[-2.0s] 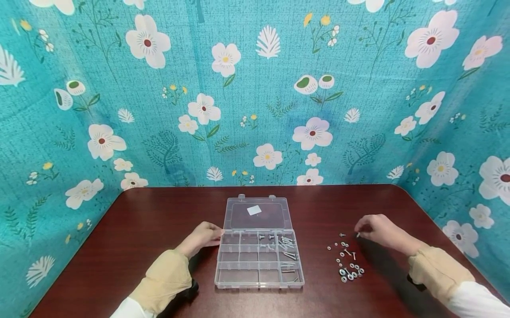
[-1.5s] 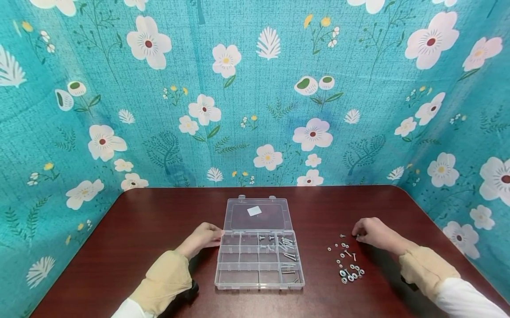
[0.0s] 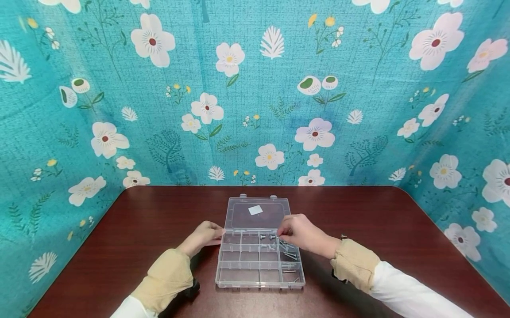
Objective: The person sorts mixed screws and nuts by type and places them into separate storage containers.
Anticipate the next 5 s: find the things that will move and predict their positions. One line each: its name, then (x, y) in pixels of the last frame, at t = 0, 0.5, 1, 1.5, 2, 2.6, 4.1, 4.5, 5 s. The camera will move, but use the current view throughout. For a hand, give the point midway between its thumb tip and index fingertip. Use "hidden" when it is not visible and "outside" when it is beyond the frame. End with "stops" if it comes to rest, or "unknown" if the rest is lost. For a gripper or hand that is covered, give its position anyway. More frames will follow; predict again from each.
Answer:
short silver screw: hidden hidden hidden hidden (341, 237) (322, 239) (263, 256) stops
right hand: (283, 237) (294, 229) (330, 228) (342, 234) (346, 239) (327, 241) (302, 240) (320, 233) (341, 240)

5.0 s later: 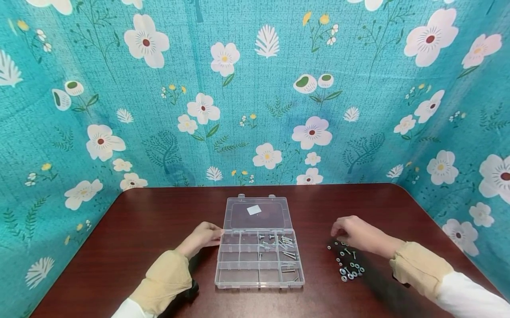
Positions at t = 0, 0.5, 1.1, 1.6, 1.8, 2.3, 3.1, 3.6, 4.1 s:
silver screw: (347, 251) (346, 249) (334, 244) (296, 249) (282, 252) (268, 251) (273, 263) stops
right hand: (339, 238) (348, 251) (338, 246) (302, 251) (288, 254) (273, 252) (306, 255) (331, 250) (353, 249)

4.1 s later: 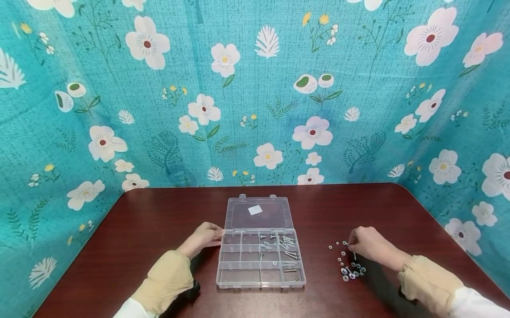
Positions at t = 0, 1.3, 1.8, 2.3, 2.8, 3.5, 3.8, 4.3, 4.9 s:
silver screw: (355, 255) (315, 244) (278, 241) (270, 250) (270, 263) hidden hidden hidden hidden
silver screw: (349, 270) hidden hidden hidden hidden hidden hidden (348, 268) (324, 252)
right hand: (354, 249) (319, 244) (282, 244) (275, 251) (302, 254) (336, 261) (346, 265) (353, 270) (331, 253)

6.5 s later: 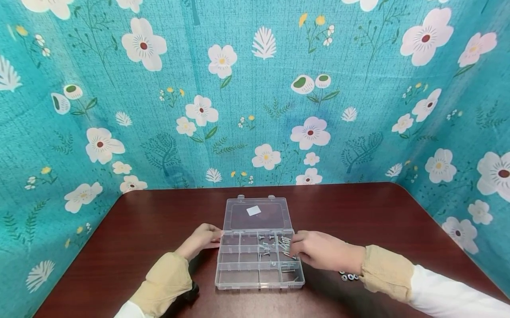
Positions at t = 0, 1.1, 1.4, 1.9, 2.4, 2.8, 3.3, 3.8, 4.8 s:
silver screw: hidden (359, 274) (359, 274) (359, 275) (337, 261) (309, 258) (278, 253) (273, 255) (273, 255)
right hand: (299, 256) (358, 266) (362, 275) (363, 277) (343, 263) (316, 261) (283, 257) (283, 247) (329, 243)

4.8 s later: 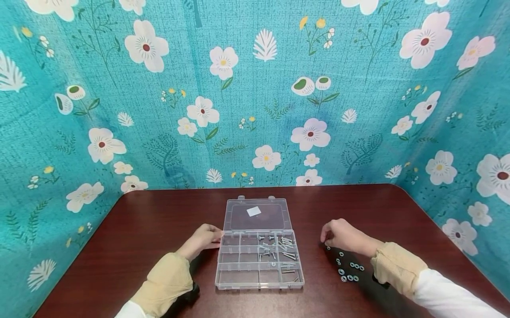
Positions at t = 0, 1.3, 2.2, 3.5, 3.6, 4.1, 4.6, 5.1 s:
small silver nut: (328, 247) (296, 247) (280, 267) (269, 281) stops
small silver nut: (335, 244) (335, 244) (335, 244) (335, 244) (335, 244) (334, 244) (324, 245) (296, 256)
right hand: (328, 243) (301, 248) (286, 268) (339, 241) (339, 242) (339, 246) (329, 248) (301, 258)

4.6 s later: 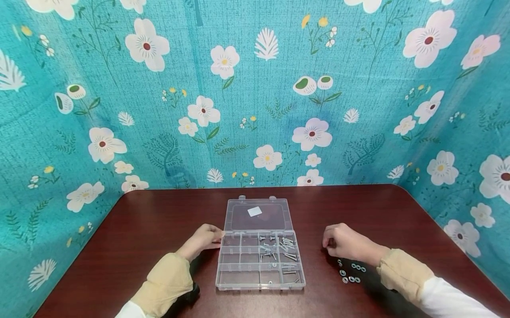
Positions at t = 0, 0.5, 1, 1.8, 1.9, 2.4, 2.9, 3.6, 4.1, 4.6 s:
small silver nut: (325, 246) (297, 257) (273, 271) (278, 279) stops
small silver nut: (348, 246) (348, 246) (348, 246) (348, 246) (348, 246) hidden hidden (346, 245) (345, 242) (323, 249)
right hand: (331, 249) (302, 259) (278, 274) (296, 274) (302, 271) (328, 256) (343, 245) (350, 249) (349, 246) (328, 250)

